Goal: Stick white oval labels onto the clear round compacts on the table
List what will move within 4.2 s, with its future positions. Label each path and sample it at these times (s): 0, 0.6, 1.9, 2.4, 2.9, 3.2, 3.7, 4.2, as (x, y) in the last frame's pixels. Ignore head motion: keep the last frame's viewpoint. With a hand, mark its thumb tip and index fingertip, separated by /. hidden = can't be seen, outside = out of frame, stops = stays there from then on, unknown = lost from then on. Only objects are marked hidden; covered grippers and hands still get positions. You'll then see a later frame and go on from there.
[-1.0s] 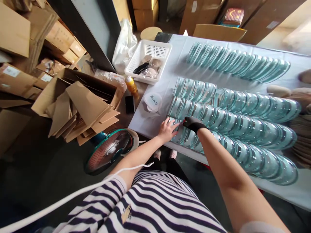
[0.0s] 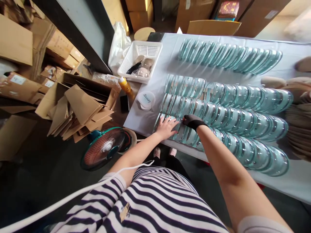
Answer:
left hand: (177, 131)/(178, 122) (176, 131)/(178, 122) (198, 140)/(201, 129) (198, 140)/(202, 129) (209, 146)/(213, 134) (208, 145)/(213, 134) (215, 149)/(222, 136) (221, 150)/(223, 138)
right hand: (184, 121)/(184, 121) (175, 145)/(174, 145) (205, 129)/(204, 128) (196, 152)/(193, 151) (214, 131)/(214, 131) (214, 144)/(213, 143) (233, 144)/(231, 142) (227, 142)/(224, 140)

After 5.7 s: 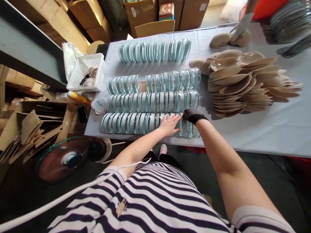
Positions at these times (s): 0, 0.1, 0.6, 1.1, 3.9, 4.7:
stack of white oval labels: (100, 104) (100, 104) (100, 104) (100, 104) (103, 105) (97, 119)
left hand: (180, 129)/(181, 117) (181, 129)/(181, 117) (181, 129)/(181, 117) (180, 129)/(180, 117) (105, 110)/(101, 110) (97, 123)/(98, 118)
right hand: (184, 116)/(184, 116) (183, 116)/(184, 116) (183, 116)/(183, 118) (184, 128)/(185, 128) (105, 107)/(108, 105) (100, 119)/(99, 115)

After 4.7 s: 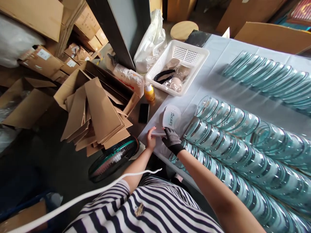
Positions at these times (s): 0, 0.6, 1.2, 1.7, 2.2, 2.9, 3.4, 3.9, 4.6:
stack of white oval labels: (159, 134) (196, 171) outside outside outside outside outside outside outside
left hand: (154, 136)/(157, 129) (172, 146)/(171, 137) outside outside outside outside outside outside outside
right hand: (163, 137)/(161, 129) (194, 155)/(191, 154) outside outside outside outside outside outside outside

